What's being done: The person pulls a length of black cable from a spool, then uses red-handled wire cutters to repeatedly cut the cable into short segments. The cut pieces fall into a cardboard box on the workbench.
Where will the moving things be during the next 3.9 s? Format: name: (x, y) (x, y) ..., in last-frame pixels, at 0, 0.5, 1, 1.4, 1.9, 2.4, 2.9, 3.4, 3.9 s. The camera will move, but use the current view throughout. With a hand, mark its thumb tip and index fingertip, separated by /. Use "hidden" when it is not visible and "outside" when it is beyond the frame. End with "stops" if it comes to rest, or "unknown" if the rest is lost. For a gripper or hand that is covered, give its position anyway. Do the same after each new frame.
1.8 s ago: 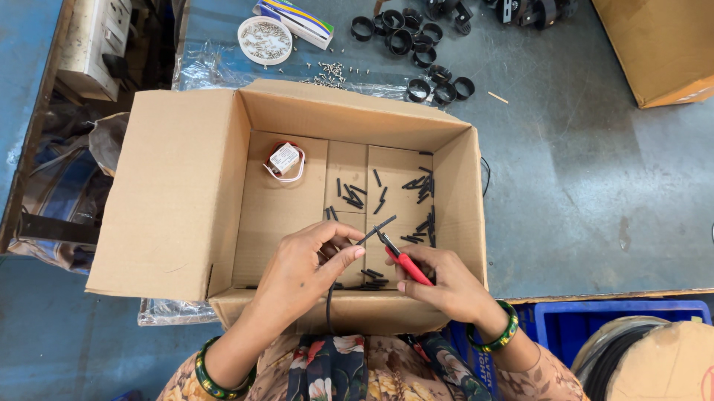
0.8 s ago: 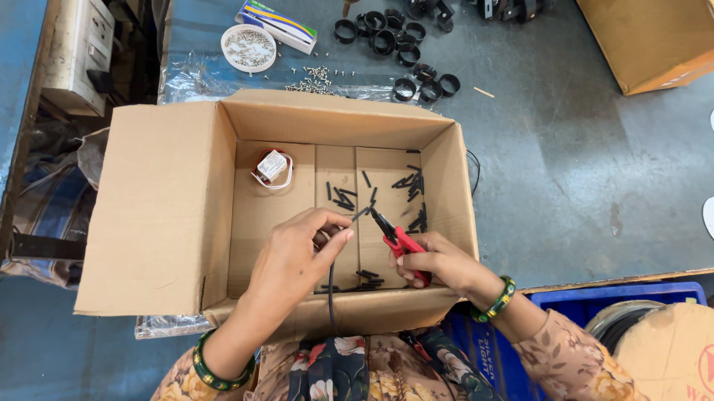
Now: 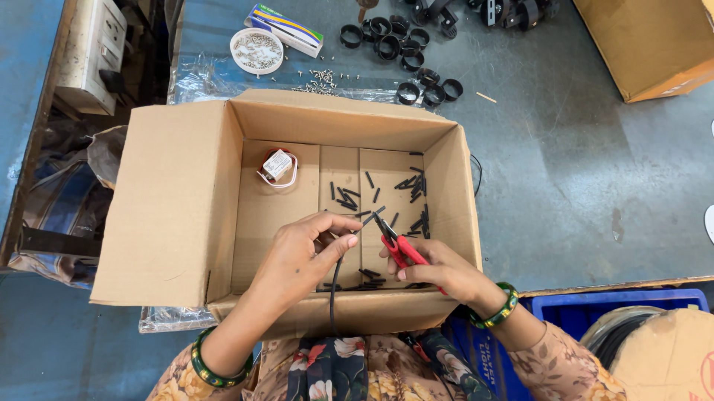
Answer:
right hand: (401, 276)/(383, 257) (404, 278)/(385, 260) (400, 277)/(389, 266) (404, 281)/(385, 261) (402, 281)/(388, 265) (402, 273)/(398, 272) (399, 281)/(384, 260) (399, 286)/(382, 254) (398, 282)/(387, 266)

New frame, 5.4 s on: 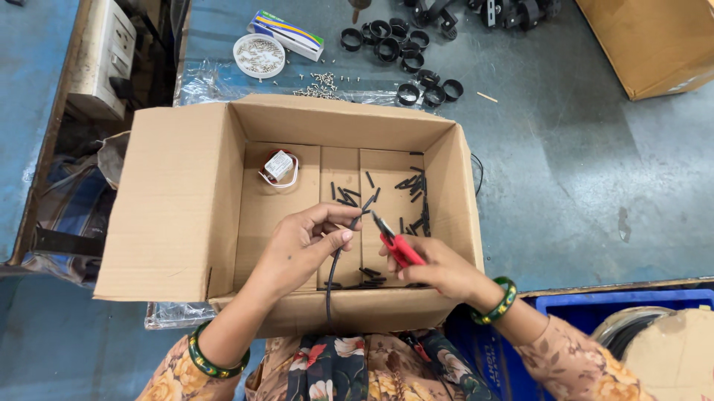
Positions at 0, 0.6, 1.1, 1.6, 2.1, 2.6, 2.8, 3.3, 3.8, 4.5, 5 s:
left hand: (349, 234)/(357, 214) (353, 236)/(356, 226) (354, 237)/(352, 231) (353, 236)/(353, 227) (351, 234)/(351, 226) (354, 236)/(356, 226) (355, 236)/(357, 228) (356, 236)/(357, 228) (356, 247)/(353, 229) (357, 242)/(355, 232) (358, 243)/(356, 234)
right hand: (403, 275)/(385, 258) (401, 280)/(382, 247) (404, 275)/(394, 263) (407, 266)/(401, 264) (408, 272)/(389, 252) (405, 279)/(384, 247) (405, 279)/(385, 250) (403, 277)/(387, 259) (405, 265)/(398, 262) (402, 281)/(384, 254) (400, 280)/(387, 262)

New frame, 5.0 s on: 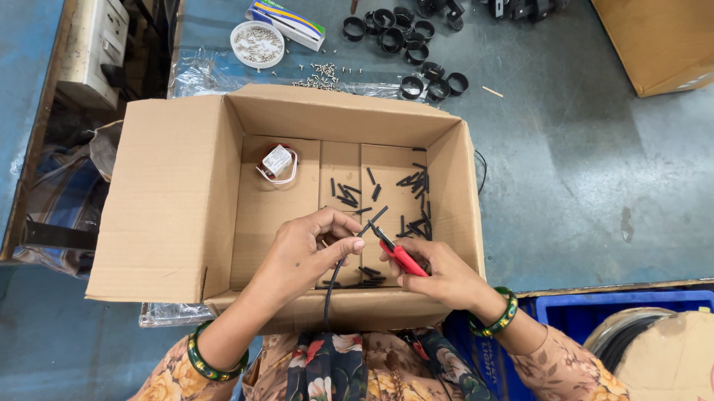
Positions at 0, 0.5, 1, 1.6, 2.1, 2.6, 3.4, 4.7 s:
red-handled wire cutters: (399, 253) (404, 240) (396, 258) (395, 258) (407, 240) (406, 237) (402, 246) (399, 250)
left hand: (360, 242)/(358, 233) (357, 242)/(361, 223) (358, 239)/(364, 215) (362, 243)/(368, 221) (361, 243)/(360, 228) (361, 242)/(352, 227) (358, 242)/(359, 225) (356, 237)/(358, 218)
right hand: (401, 280)/(388, 262) (406, 271)/(395, 261) (401, 286)/(384, 256) (401, 283)/(389, 267) (409, 268)/(400, 259) (408, 266)/(402, 263) (406, 278)/(387, 255) (407, 283)/(389, 265)

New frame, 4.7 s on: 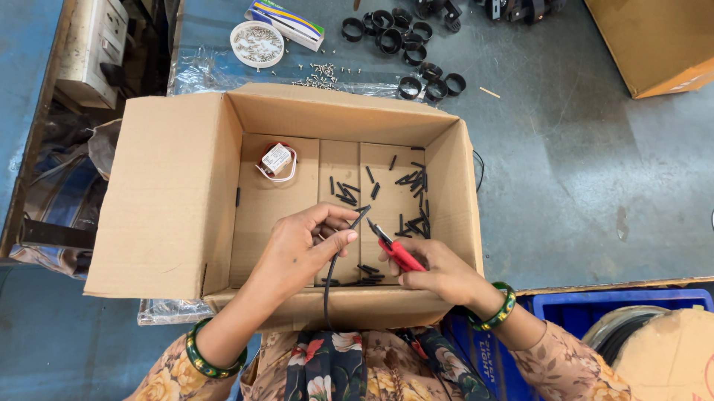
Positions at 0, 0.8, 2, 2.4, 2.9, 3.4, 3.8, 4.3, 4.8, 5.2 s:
red-handled wire cutters: (396, 248) (393, 256) (405, 235) (406, 237) (397, 247) (398, 245) (397, 247) (396, 251) (402, 243) (402, 242)
long black cable: (337, 252) (338, 257) (339, 244) (330, 234) (338, 247) (339, 251) (337, 249) (337, 255) (348, 248) (336, 247)
left hand: (352, 235)/(355, 216) (356, 240)/(356, 218) (351, 240)/(348, 228) (342, 233)/(339, 221) (352, 238)/(352, 226) (353, 240)/(354, 227) (349, 233)/(357, 213) (353, 236)/(359, 222) (356, 248)/(352, 232) (348, 236)/(350, 221)
right hand: (404, 281)/(386, 263) (398, 283)/(387, 268) (403, 262)/(396, 259) (403, 263)/(397, 260) (400, 277)/(383, 255) (401, 270)/(396, 265) (400, 275)/(384, 253) (400, 280)/(384, 258) (405, 269)/(397, 261) (404, 269)/(395, 260)

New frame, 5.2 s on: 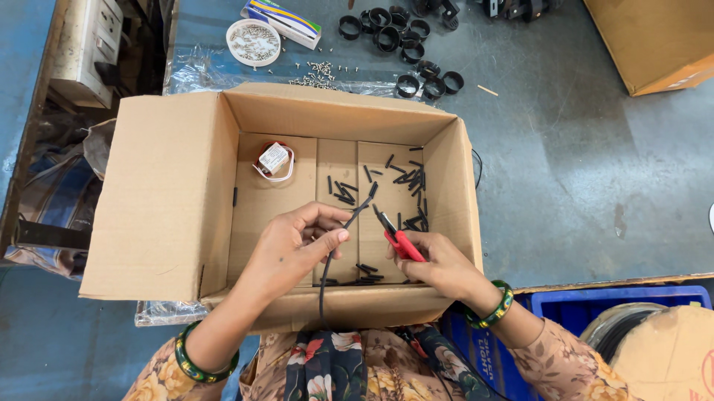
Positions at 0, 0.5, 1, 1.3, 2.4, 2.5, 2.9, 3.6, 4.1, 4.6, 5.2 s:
red-handled wire cutters: (399, 241) (395, 246) (397, 244) (397, 243) (393, 253) (393, 253) (393, 254) (405, 232) (407, 232) (396, 242) (399, 241)
long black cable: (334, 247) (335, 252) (338, 255) (336, 252) (339, 254) (339, 254) (337, 258) (327, 242) (321, 238) (325, 243) (326, 246)

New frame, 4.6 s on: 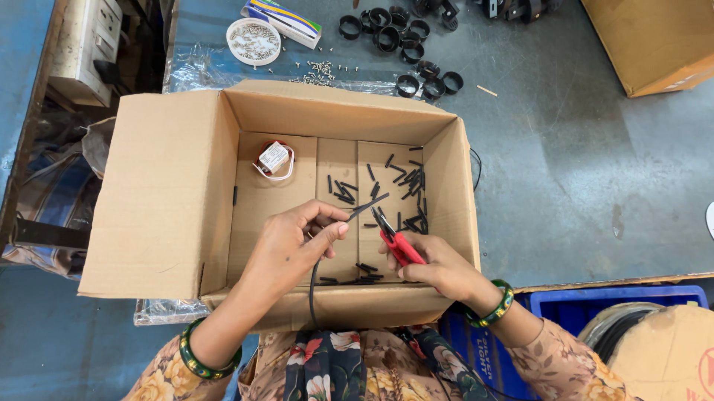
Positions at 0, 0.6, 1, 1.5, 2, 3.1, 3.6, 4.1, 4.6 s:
long black cable: (327, 242) (328, 245) (329, 248) (332, 250) (345, 245) (331, 248) stops
left hand: (343, 228)/(343, 219) (347, 231)/(346, 224) (344, 230)/(351, 212) (349, 234)/(355, 220) (353, 247)/(351, 227) (349, 236)/(350, 227) stops

